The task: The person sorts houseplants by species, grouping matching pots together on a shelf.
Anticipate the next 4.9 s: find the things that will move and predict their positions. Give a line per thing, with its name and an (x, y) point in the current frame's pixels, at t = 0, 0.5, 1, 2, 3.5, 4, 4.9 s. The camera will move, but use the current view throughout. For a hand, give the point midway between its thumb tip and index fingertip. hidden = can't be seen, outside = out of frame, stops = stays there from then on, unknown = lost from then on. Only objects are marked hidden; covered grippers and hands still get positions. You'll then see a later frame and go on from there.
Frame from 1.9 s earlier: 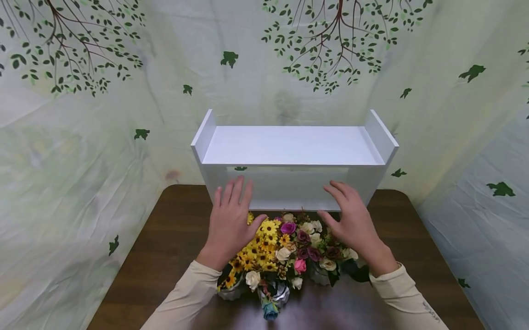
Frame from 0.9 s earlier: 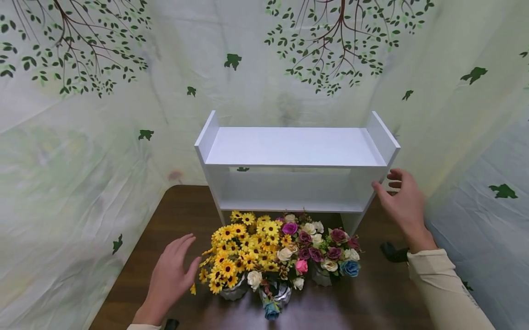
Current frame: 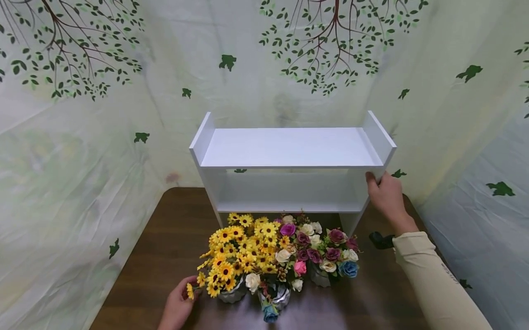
white pot of yellow daisies with twine: (226, 275) (226, 274) (226, 274) (185, 270) (224, 157) (269, 107) (330, 115)
left hand: (193, 282) (231, 284) (231, 283) (194, 276) (227, 174) (265, 124) (321, 125)

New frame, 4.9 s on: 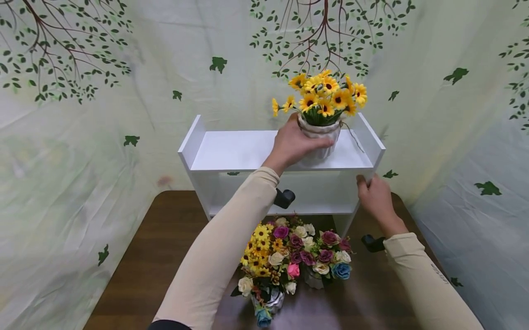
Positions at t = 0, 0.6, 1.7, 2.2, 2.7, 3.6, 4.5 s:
white pot of yellow daisies with twine: (321, 117) (343, 119) stops
left hand: (312, 127) (332, 131) (333, 127) (325, 128) (249, 183) (193, 251) (217, 251)

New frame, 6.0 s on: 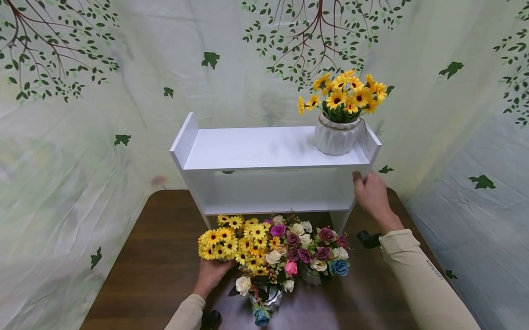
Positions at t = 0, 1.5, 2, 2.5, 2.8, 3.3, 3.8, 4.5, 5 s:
white pot of yellow daisies: (221, 242) hidden hidden (194, 204) (205, 178) (229, 130) (247, 94) (259, 91) (262, 104)

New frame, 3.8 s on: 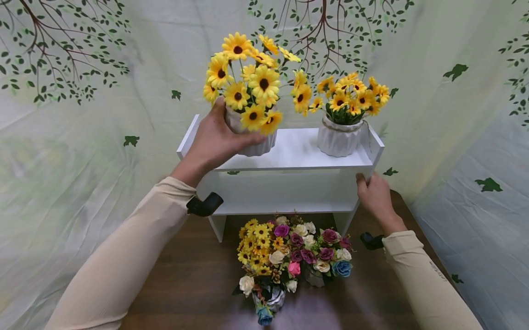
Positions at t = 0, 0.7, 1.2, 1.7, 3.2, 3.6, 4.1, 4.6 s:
white pot of yellow daisies: (252, 96) (263, 94) (266, 106) (272, 109) (287, 111) stops
left hand: (244, 117) (256, 113) (259, 120) (266, 122) (270, 133) (242, 184) (219, 241) (224, 257)

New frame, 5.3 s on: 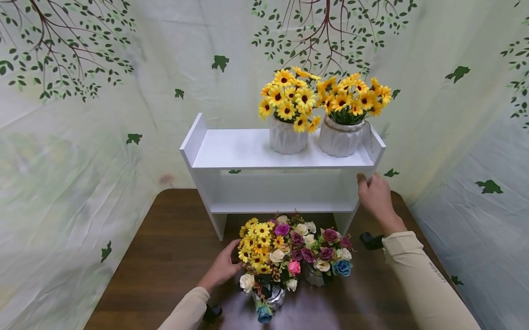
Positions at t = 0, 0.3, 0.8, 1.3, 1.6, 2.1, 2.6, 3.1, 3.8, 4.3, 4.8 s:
white pot of yellow daisies: (258, 247) (259, 248) (259, 248) (257, 246) (257, 247) (239, 241) (221, 236) (214, 225) (190, 139) (214, 90) (228, 93)
left hand: (237, 252) (245, 253) (246, 250) (252, 250) (250, 252) (230, 248) (216, 244) (207, 233) (187, 151) (211, 102) (224, 102)

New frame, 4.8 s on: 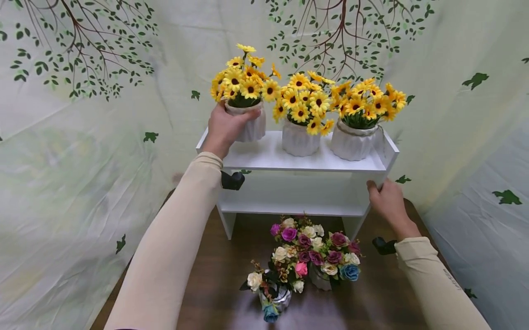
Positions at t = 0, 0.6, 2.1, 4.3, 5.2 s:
white pot of yellow daisies: (245, 95) (245, 106) (245, 111) stops
left hand: (239, 104) (239, 113) (233, 172) unknown

